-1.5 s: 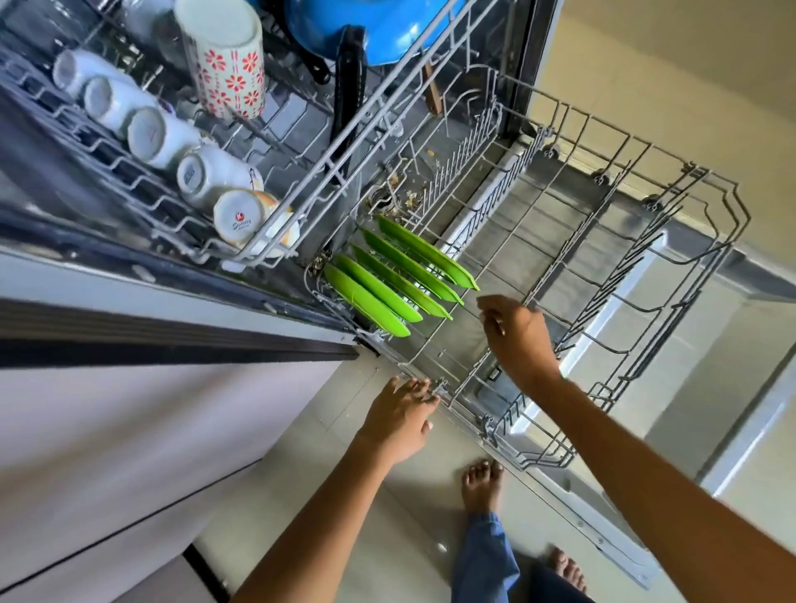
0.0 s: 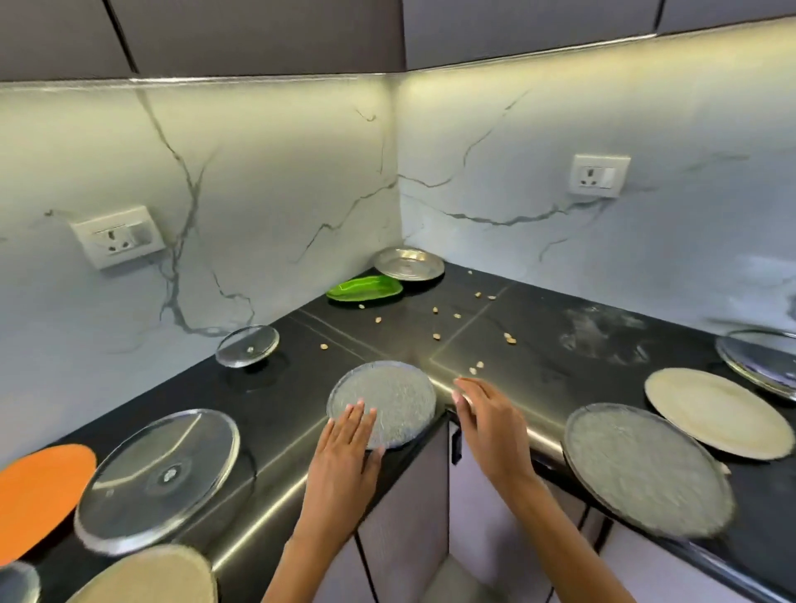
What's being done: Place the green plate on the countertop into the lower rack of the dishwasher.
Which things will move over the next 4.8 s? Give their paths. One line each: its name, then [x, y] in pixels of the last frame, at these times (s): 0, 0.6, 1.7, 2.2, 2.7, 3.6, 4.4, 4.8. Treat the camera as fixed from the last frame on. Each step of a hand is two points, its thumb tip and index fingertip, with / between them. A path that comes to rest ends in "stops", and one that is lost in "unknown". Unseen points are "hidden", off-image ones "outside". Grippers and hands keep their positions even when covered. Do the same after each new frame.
green leaf-shaped plate: [364, 288] [364, 288] [403, 300] [586, 403] hidden outside outside outside
left hand: [377, 449]/[372, 422] [375, 305]/[372, 294] [400, 309]/[406, 314] [565, 404]/[596, 408] outside outside outside outside
right hand: [461, 396]/[458, 387] [412, 289]/[411, 294] [431, 317]/[432, 302] [631, 453]/[623, 444] unknown

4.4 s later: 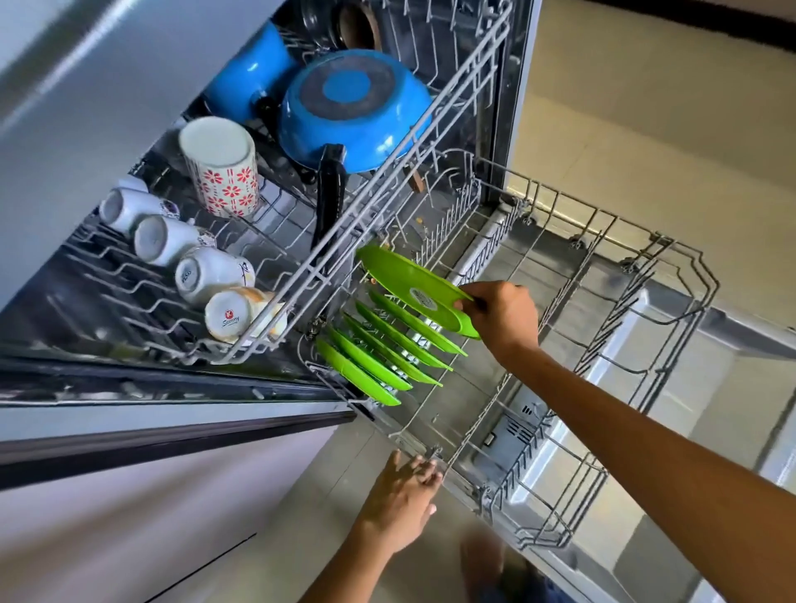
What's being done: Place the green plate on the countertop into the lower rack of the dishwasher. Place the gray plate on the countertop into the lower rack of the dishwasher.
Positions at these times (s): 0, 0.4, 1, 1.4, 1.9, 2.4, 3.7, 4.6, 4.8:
left hand: [435, 489]/[443, 451] [433, 493]/[440, 455] [434, 491]/[441, 452] [435, 493]/[442, 454] [435, 492]/[441, 454] [439, 504]/[439, 491] unknown
right hand: [457, 298]/[458, 294] [448, 297]/[448, 293] [463, 315]/[460, 305] [469, 320]/[452, 313] [468, 321]/[452, 301] [500, 420]/[483, 396] unknown

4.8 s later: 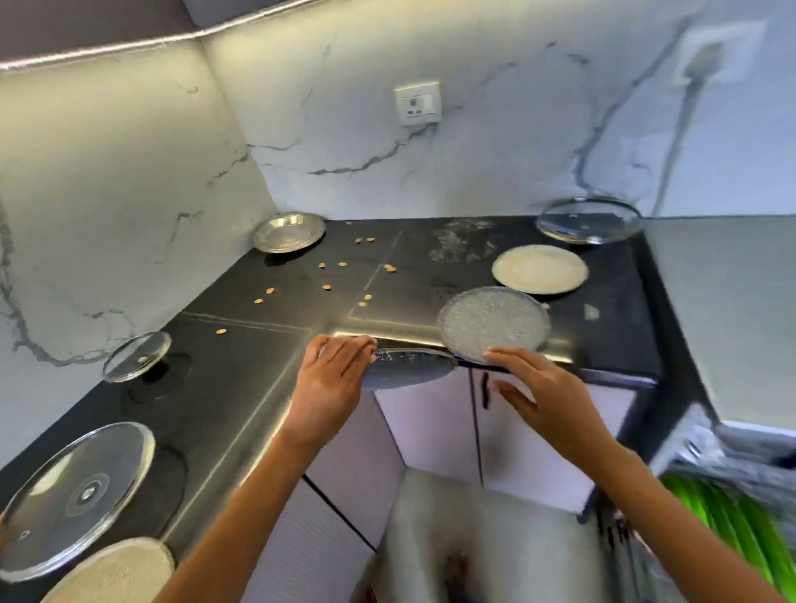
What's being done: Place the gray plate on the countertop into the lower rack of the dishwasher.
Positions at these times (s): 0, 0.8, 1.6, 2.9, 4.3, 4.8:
gray speckled plate: [396, 367] outside outside outside outside outside
left hand: [360, 350]/[370, 344] outside outside [795, 595]/[788, 579] [478, 411]/[487, 376] [472, 340]/[492, 339]
right hand: [494, 387]/[490, 356] outside outside outside [548, 356]/[544, 348] [554, 374]/[558, 338]

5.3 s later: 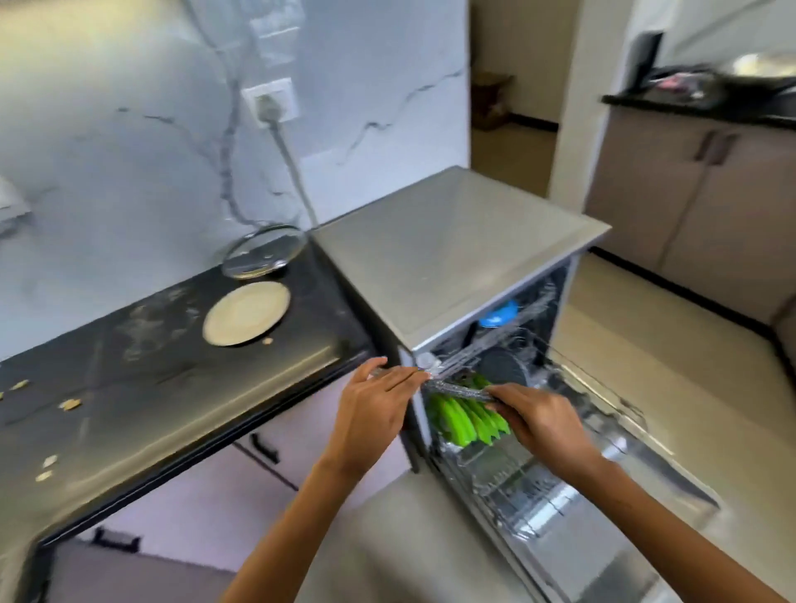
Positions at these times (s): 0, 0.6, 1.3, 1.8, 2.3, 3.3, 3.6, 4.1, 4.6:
gray speckled plate: [450, 389] [613, 400] [564, 353] [561, 341] [548, 345] [525, 360] stops
left hand: [402, 381]/[422, 372] [548, 417]/[537, 415] [527, 380]/[537, 361] [529, 386]/[530, 373] [515, 390]/[516, 381] [517, 396]/[520, 378] [520, 391]/[525, 374] [526, 383]/[530, 366] [507, 385]/[506, 368]
right hand: [489, 403]/[485, 393] [641, 430]/[639, 424] [578, 367]/[581, 370] [574, 352]/[575, 352] [559, 350]/[559, 354] [537, 371]/[532, 370] [544, 378]/[536, 369] [567, 399]/[560, 393] [541, 365]/[531, 353]

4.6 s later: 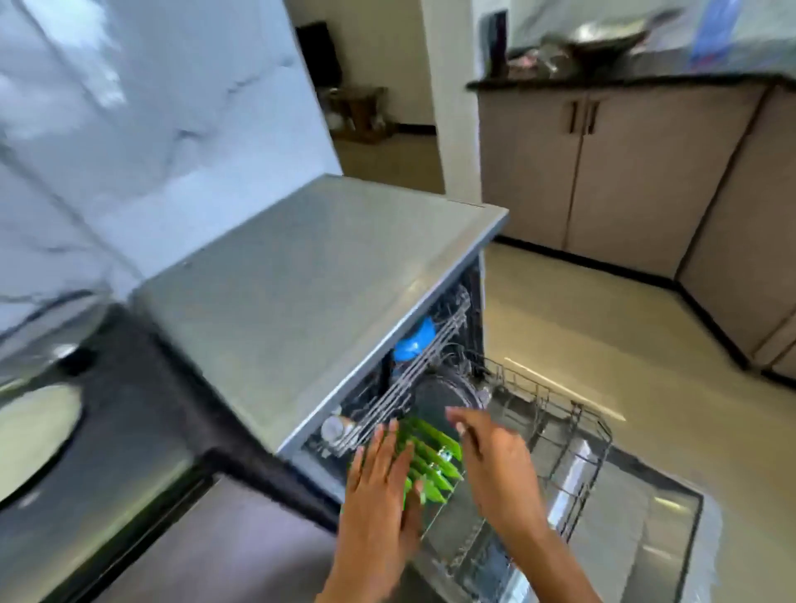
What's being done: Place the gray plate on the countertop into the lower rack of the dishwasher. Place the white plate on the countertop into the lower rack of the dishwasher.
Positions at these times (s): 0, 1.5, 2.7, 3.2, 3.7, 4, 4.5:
white plate: [32, 438] outside [558, 446] [533, 403] [503, 366] [490, 359] [475, 371]
left hand: [420, 475]/[415, 442] outside [429, 448]/[448, 403] [477, 434]/[480, 411] [479, 395]/[482, 379] [477, 398]/[478, 384] [461, 424]/[467, 405]
right hand: [461, 428]/[444, 411] outside [642, 513]/[632, 502] [566, 432]/[563, 428] [528, 382]/[525, 382] [515, 370]/[514, 371] [496, 372]/[493, 378]

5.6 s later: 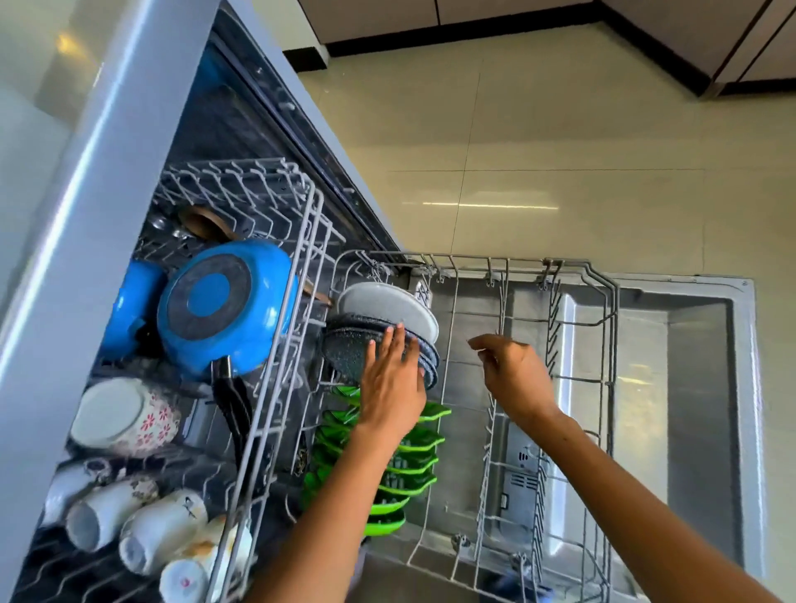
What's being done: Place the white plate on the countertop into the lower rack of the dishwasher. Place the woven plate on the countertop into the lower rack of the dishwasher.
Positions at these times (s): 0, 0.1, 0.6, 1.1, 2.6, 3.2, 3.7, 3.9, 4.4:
left hand: [419, 358]/[414, 322] [428, 375]/[418, 340] unknown
right hand: [487, 352]/[470, 340] [496, 370]/[478, 359] unknown

